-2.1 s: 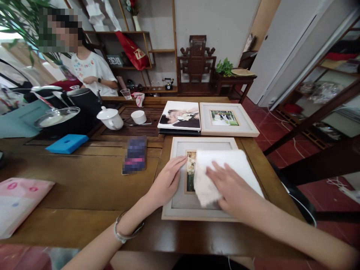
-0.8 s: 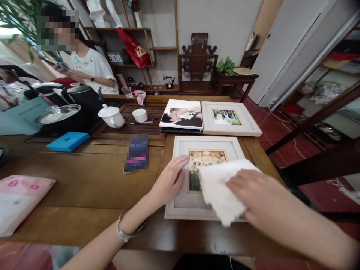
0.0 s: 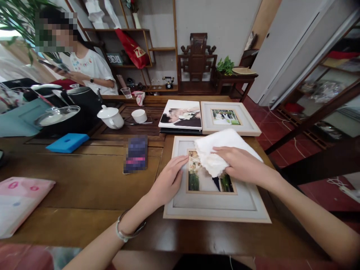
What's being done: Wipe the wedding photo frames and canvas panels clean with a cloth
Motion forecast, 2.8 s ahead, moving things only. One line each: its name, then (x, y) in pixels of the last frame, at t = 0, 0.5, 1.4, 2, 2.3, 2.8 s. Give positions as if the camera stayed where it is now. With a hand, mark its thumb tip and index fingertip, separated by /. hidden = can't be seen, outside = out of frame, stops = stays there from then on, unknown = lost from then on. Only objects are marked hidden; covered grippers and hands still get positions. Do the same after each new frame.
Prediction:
white cleaning cloth: (224, 150) (227, 209) (221, 196) (232, 152) (202, 179) (263, 210)
left hand: (182, 170)/(193, 160) (181, 169)/(191, 160) (180, 169)/(189, 162) (178, 167)/(181, 158) (177, 162)/(170, 153) (181, 162)/(176, 155)
right hand: (227, 164)/(211, 155) (237, 231)/(208, 214) (229, 218)/(202, 197) (230, 164)/(218, 147) (210, 201)/(188, 182) (283, 239)/(260, 224)

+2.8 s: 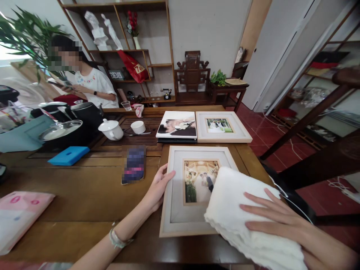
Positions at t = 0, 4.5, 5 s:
white cleaning cloth: (253, 214) (256, 217) (270, 223)
framed wedding photo with golden backdrop: (202, 182) (218, 125) (218, 125)
framed wedding photo with green garden: (219, 125) (173, 183) (179, 186)
left hand: (176, 170)/(172, 164) (135, 224)/(129, 206) (150, 224)/(143, 204)
right hand: (272, 242)/(250, 228) (268, 207)/(253, 186) (278, 237)/(272, 216)

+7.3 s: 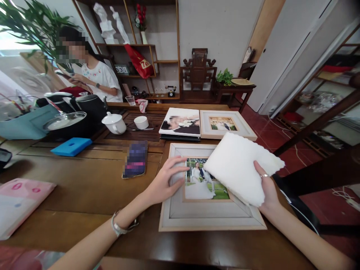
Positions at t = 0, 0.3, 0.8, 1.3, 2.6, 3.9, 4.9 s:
white cleaning cloth: (242, 167) (242, 167) (247, 163) (231, 150) (215, 159) (218, 192) (230, 159)
left hand: (184, 177)/(192, 170) (181, 174)/(190, 169) (182, 173)/(188, 162) (180, 174)/(186, 160) (178, 169)/(188, 161) (177, 171)/(187, 162) (175, 171)/(187, 161)
right hand: (252, 163)/(247, 157) (252, 162)/(248, 156) (259, 158)/(254, 153) (241, 160)/(234, 152) (218, 173)/(204, 160) (233, 208)/(209, 200) (227, 165)/(220, 151)

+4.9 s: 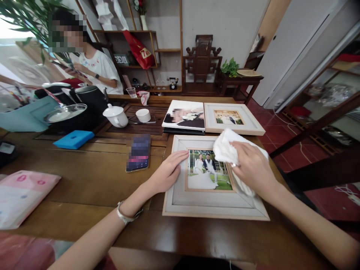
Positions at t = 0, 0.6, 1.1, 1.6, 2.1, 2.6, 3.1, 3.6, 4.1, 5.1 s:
white cleaning cloth: (237, 154) (194, 140) (223, 143) (208, 191) (212, 201) (231, 145) (218, 168) (233, 148) (234, 164) (239, 158)
left hand: (180, 165)/(192, 156) (182, 166)/(194, 159) (181, 165)/(193, 158) (181, 164)/(191, 151) (180, 164)/(191, 152) (181, 163)/(191, 154) (182, 165)/(191, 155) (183, 166)/(191, 155) (184, 166)/(191, 154) (187, 168)/(192, 154)
right hand: (234, 160)/(227, 145) (201, 154)/(181, 141) (231, 152)/(213, 143) (188, 206)/(190, 195) (199, 211)/(191, 202) (231, 158)/(219, 148) (230, 182)/(205, 170) (236, 160)/(222, 148) (249, 176)/(230, 163) (240, 173)/(226, 158)

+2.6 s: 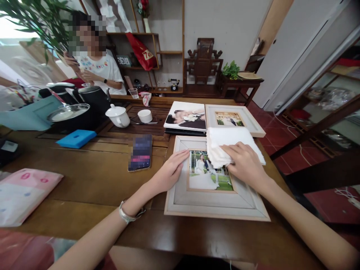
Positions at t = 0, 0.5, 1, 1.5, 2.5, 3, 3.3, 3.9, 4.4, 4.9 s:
white cleaning cloth: (232, 146) (219, 168) (234, 149) (236, 165) (240, 159) (220, 173) (226, 153) (233, 188) (238, 147) (240, 157)
left hand: (183, 163)/(193, 154) (184, 165)/(193, 155) (185, 166)/(193, 155) (185, 166)/(192, 154) (189, 168)/(193, 154) (186, 166)/(193, 155) stops
right hand: (232, 159)/(220, 149) (231, 182)/(207, 170) (237, 161)/(223, 149) (250, 176)/(232, 163) (241, 174)/(227, 159) (229, 193)/(208, 179) (232, 167)/(217, 155) (254, 185)/(232, 182) (250, 154)/(242, 145) (236, 170)/(228, 154)

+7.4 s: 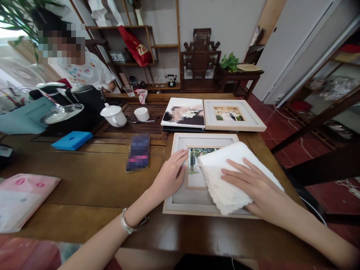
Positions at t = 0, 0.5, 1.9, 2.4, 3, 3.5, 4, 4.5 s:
white cleaning cloth: (235, 176) (235, 147) (231, 136) (222, 159) (200, 139) (206, 207) (237, 206) (238, 183)
left hand: (186, 166)/(192, 153) (186, 165)/(192, 154) (185, 166)/(192, 155) (185, 166)/(192, 153) (185, 166)/(193, 157) (179, 163)/(191, 154) (183, 164)/(191, 155) (184, 164)/(191, 155)
right hand: (249, 194)/(222, 178) (239, 161)/(224, 150) (231, 146)/(221, 133) (242, 167)/(225, 163) (210, 151)/(193, 145) (210, 232)/(189, 210) (264, 221)/(218, 208) (252, 203)/(221, 183)

